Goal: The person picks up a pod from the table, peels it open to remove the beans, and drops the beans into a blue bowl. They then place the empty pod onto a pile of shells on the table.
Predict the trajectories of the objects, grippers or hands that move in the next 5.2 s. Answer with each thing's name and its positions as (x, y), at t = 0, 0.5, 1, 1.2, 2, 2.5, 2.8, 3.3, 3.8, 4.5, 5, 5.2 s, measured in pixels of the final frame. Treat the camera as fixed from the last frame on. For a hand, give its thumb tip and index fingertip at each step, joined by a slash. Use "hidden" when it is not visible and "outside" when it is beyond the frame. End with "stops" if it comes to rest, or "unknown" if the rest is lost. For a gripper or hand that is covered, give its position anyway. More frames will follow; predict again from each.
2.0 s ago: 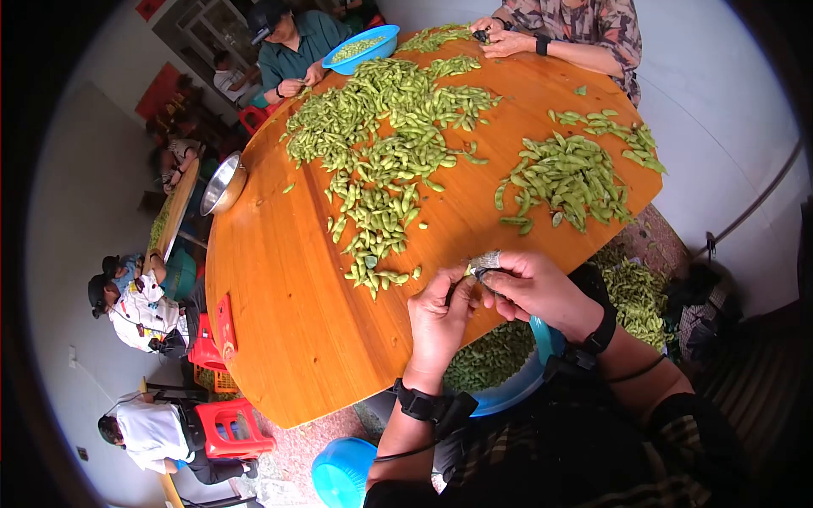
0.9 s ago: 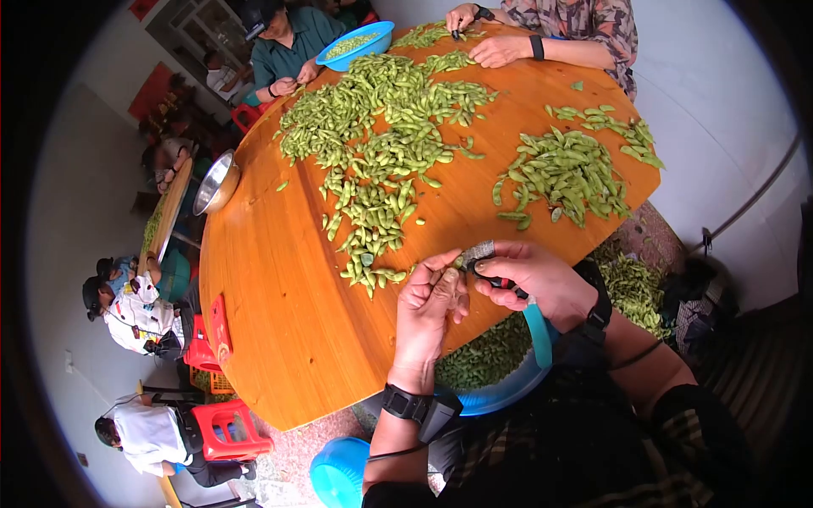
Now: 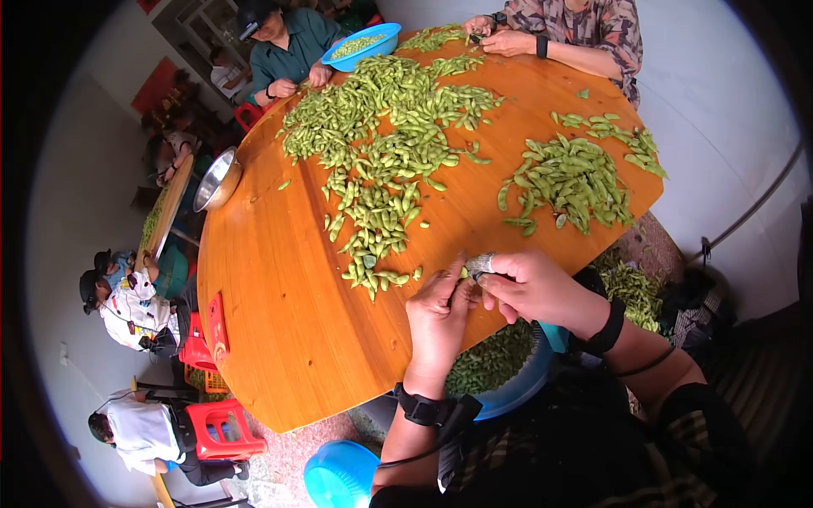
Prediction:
small cutter with teal handle: (514, 295) (518, 298) (516, 300) (513, 291) (518, 293) (603, 236) (591, 252) (591, 251) (591, 252) (574, 269) (505, 301) (511, 304)
green soybean pod: (465, 273) (466, 277) (466, 279) (462, 268) (464, 271) (575, 192) hidden hidden hidden hidden hidden hidden
green soybean pod: hidden hidden hidden hidden hidden hidden hidden hidden hidden (406, 276) (447, 277) (455, 279)
left hand: (467, 281)/(463, 254) (462, 282)/(466, 262) (453, 276)/(467, 263) (459, 275)/(468, 267) (453, 280)/(466, 272) (493, 365)/(508, 351) (424, 238)/(424, 222) (437, 317)/(440, 309) (438, 324)/(440, 318) (404, 290)/(401, 276) (451, 292)/(440, 258) (458, 296)/(446, 258)
right hand: (485, 281)/(480, 292) (490, 280)/(483, 288) (488, 277)/(473, 276) (484, 267)/(471, 260) (495, 268)/(478, 270) (583, 200)/(572, 201) (575, 219)/(565, 221) (573, 221)/(566, 224) (575, 219)/(569, 225) (551, 247)/(533, 237) (468, 284)/(460, 292) (478, 290)/(473, 300)

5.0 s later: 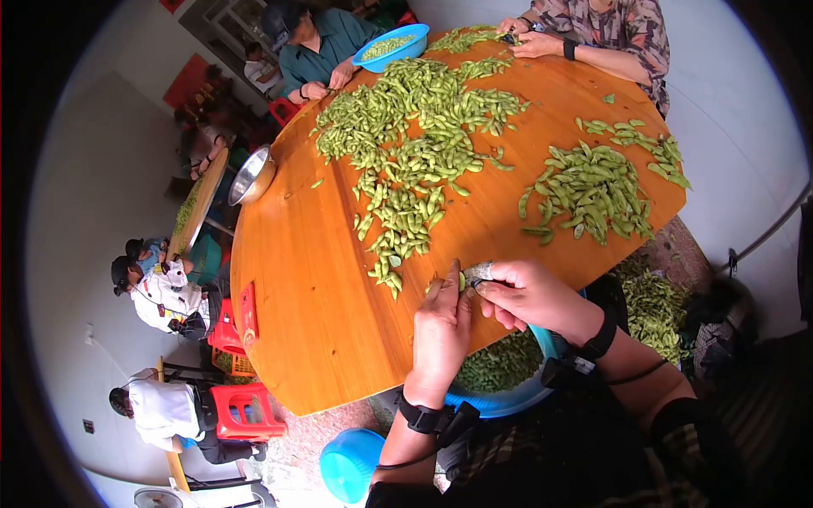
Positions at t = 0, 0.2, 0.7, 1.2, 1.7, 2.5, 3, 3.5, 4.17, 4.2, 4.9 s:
small cutter with teal handle: (514, 307) (519, 310) (520, 315) (526, 319) (525, 322) (529, 321) (543, 323) (540, 303) (547, 313) (548, 313) (603, 228)
green soybean pod: (462, 281) (469, 283) (471, 289) (474, 294) (479, 298) (484, 303) (503, 298) (512, 305) (522, 310) (522, 310) (569, 185)
left hand: (465, 295)/(457, 263) (471, 299)/(462, 263) (476, 300)/(473, 274) (472, 302)/(473, 291) (463, 296)/(476, 282) (471, 300)/(478, 297) (480, 310)/(493, 297) (513, 322)/(504, 283) (522, 331)/(506, 284) (524, 331)/(508, 284) (482, 357)/(484, 349)
right hand: (481, 289)/(473, 296) (489, 295)/(484, 304) (493, 298)/(483, 303) (494, 300)/(483, 301) (499, 299)/(489, 303) (506, 308)/(489, 301) (520, 299)/(503, 295) (520, 309)/(529, 307) (528, 318)/(539, 317) (529, 318)/(541, 317) (572, 197)/(576, 203)

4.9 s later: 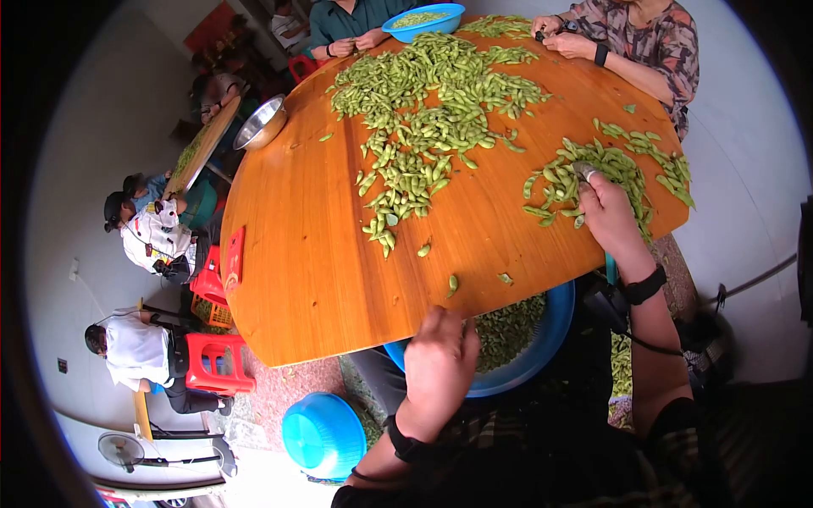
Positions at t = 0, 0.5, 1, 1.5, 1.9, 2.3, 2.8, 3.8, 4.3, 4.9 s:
small cutter with teal handle: (605, 222) (534, 315) (538, 324) (533, 326) (533, 323) (524, 311) (528, 306) (518, 308) stops
green soybean pod: (453, 283) (479, 285) (490, 298) (487, 299) (487, 298) (489, 292) (493, 292) hidden hidden hidden
short green soybean pod: (424, 250) (424, 250) (424, 250) (424, 250) (424, 250) (424, 250) (424, 250) (472, 287) stops
left hand: (466, 327)/(470, 319) (475, 295)/(475, 285) (481, 306)/(487, 292) (479, 304)/(475, 292) (479, 297)/(480, 288) (485, 298)/(483, 295) (480, 316)/(485, 314) (471, 295)/(470, 274) (470, 297)/(474, 270) (465, 296)/(470, 276)
right hand: (579, 187)/(582, 193) (507, 299)/(496, 302) (510, 311)/(501, 314) (503, 311)/(492, 308) (505, 307)/(493, 301) (494, 308)/(507, 309) (500, 305)/(502, 303) (489, 290)/(493, 304) (490, 301)/(495, 316) (486, 297)/(481, 300)

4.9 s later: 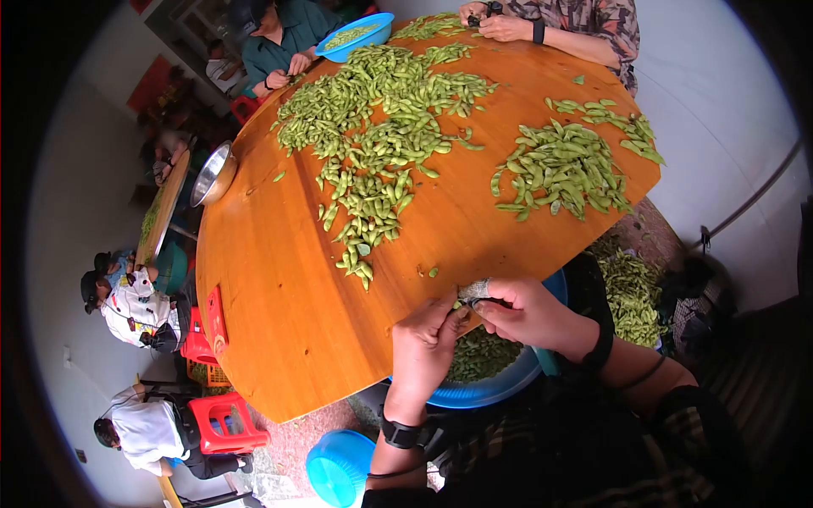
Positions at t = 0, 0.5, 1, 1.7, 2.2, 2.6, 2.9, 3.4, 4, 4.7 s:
small cutter with teal handle: (511, 317) (511, 325) (506, 318) (507, 313) (494, 290) (492, 289) (492, 294) (492, 298) (490, 304) (544, 220)
short green soybean pod: (459, 304) (452, 309) (452, 300) (452, 299) (456, 289) (459, 292) (459, 297) (457, 300) (462, 300) (504, 210)
left hand: (457, 312)/(457, 290) (436, 308)/(454, 291) (438, 304)/(449, 291) (445, 292)/(448, 279) (450, 293)/(439, 270) (453, 295)/(458, 297) (454, 299)/(455, 292) (453, 300)/(457, 288) (459, 305)/(452, 276) (464, 338)/(468, 328)
right hand: (479, 308)/(475, 312) (484, 315)/(452, 298) (476, 312)/(467, 307) (476, 307)/(463, 299) (463, 291)/(472, 296) (466, 293)/(482, 292) (471, 300)/(483, 296) (469, 305)/(479, 295) (478, 311)/(479, 292) (519, 213)/(525, 218)

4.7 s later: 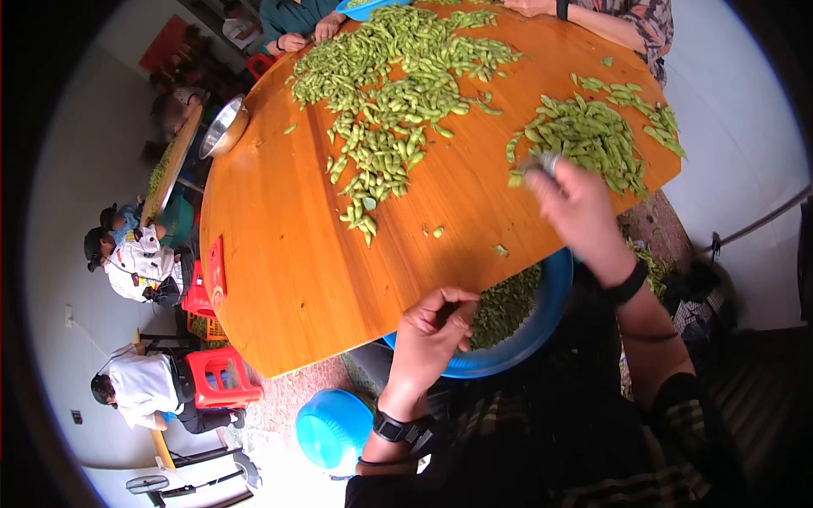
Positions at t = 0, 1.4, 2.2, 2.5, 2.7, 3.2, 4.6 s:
small cutter with teal handle: (559, 190) (560, 325) (522, 274) (547, 223) (546, 219) (511, 274) (501, 266)
green soybean pod: hidden hidden hidden hidden (355, 217) (458, 248) (455, 248)
left hand: (463, 303)/(469, 294) (529, 326)/(533, 283) (447, 286)/(451, 274) (356, 207)/(346, 209) (370, 223)/(364, 215) (460, 261)/(456, 229) (436, 247)/(449, 232)
right hand: (533, 180)/(539, 187) (541, 318)/(532, 300) (504, 272)/(494, 253) (535, 221)/(536, 213) (529, 222)/(521, 215) (480, 260)/(487, 280) (466, 258)/(462, 255)

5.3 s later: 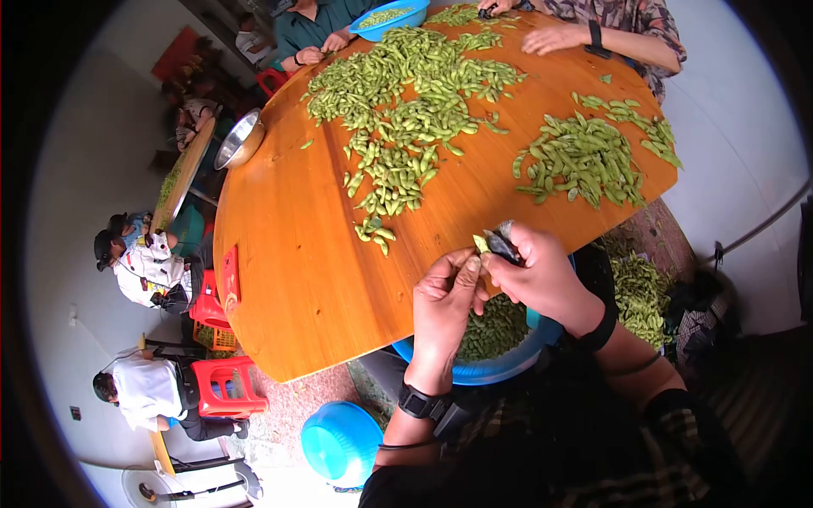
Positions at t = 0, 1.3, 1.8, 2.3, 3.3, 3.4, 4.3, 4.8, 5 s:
small cutter with teal handle: (511, 257) (522, 264) (528, 276) (518, 281) (518, 266) (519, 270) (530, 281) (534, 277) (534, 274)
green soybean pod: (481, 244) (505, 265) (514, 281) (499, 281) hidden hidden hidden hidden hidden
green soybean pod: hidden hidden hidden hidden (459, 236) (465, 251) (485, 264) stops
left hand: (474, 261)/(481, 254) (485, 277)/(489, 286) (502, 283)/(493, 297) (488, 270)/(492, 284) (458, 251)/(455, 239) (469, 262)/(462, 233) (480, 267)/(479, 234) (477, 283)/(486, 244) (477, 263)/(485, 239)
right hand: (487, 256)/(496, 257) (498, 270)/(502, 273) (508, 287)/(502, 271) (500, 284)/(504, 269) (490, 251)/(482, 254) (491, 258)/(487, 265) (503, 272)/(497, 276) (506, 266)/(502, 274) (506, 264)/(500, 271)

